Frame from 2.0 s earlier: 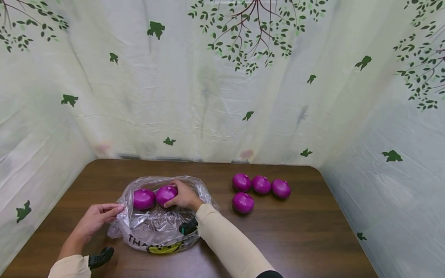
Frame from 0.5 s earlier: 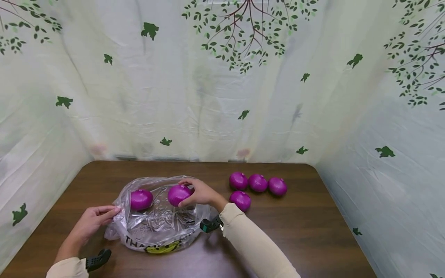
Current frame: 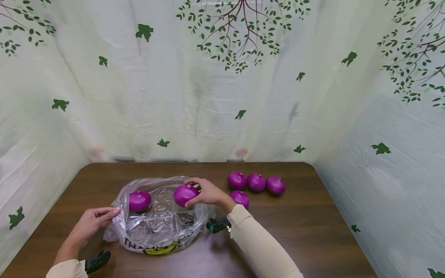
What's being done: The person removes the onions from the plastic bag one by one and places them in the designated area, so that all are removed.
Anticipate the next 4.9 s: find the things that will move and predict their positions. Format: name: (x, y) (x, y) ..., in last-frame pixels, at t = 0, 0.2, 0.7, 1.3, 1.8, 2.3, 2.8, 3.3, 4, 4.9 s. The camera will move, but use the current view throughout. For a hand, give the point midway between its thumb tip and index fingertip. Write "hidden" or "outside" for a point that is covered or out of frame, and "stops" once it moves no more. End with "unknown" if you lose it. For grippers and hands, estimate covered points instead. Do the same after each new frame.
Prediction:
purple onion: (186, 195) (190, 196) (200, 198) (215, 198) (223, 199) (236, 201) (252, 199) (260, 198) stops
right hand: (178, 194) (182, 194) (193, 195) (206, 196) (215, 197) (229, 198) (244, 197) (253, 196) (253, 200) (253, 200)

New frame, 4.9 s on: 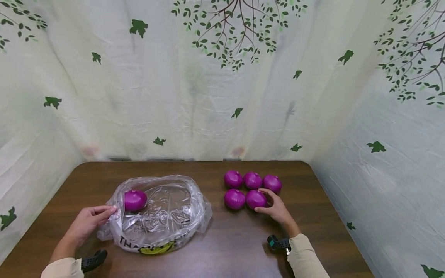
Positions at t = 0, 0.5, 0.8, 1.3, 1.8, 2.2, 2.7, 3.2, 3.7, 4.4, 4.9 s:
right hand: (250, 199) (254, 197) (253, 194) (234, 191) (210, 188) (191, 190) (170, 196) (155, 197) (140, 200) (128, 202) (124, 202)

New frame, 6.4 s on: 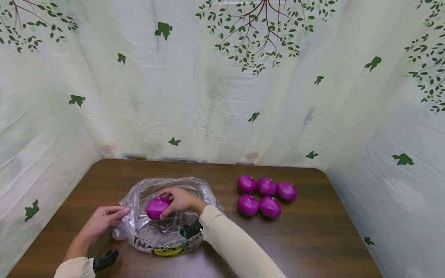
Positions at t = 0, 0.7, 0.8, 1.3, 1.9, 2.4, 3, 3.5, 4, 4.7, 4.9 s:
purple onion: (158, 208) (170, 209) (172, 209) (187, 208) (204, 206) (220, 202) (238, 201) (253, 201) (271, 201) (290, 202) (293, 203)
right hand: (153, 208) (164, 209) (167, 208) (182, 207) (198, 204) (214, 200) (232, 200) (248, 199) (264, 198) (284, 201) (287, 202)

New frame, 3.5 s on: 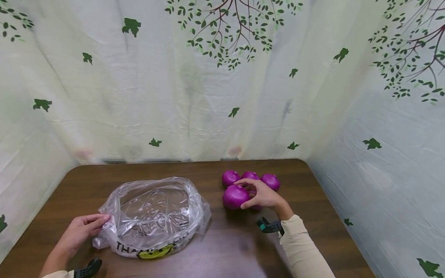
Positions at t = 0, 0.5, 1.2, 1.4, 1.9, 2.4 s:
purple onion: (236, 196) (253, 194) (272, 194) (276, 195) (278, 198) (276, 200)
right hand: (231, 195) (247, 193) (267, 193) (270, 194) (273, 198) (270, 200)

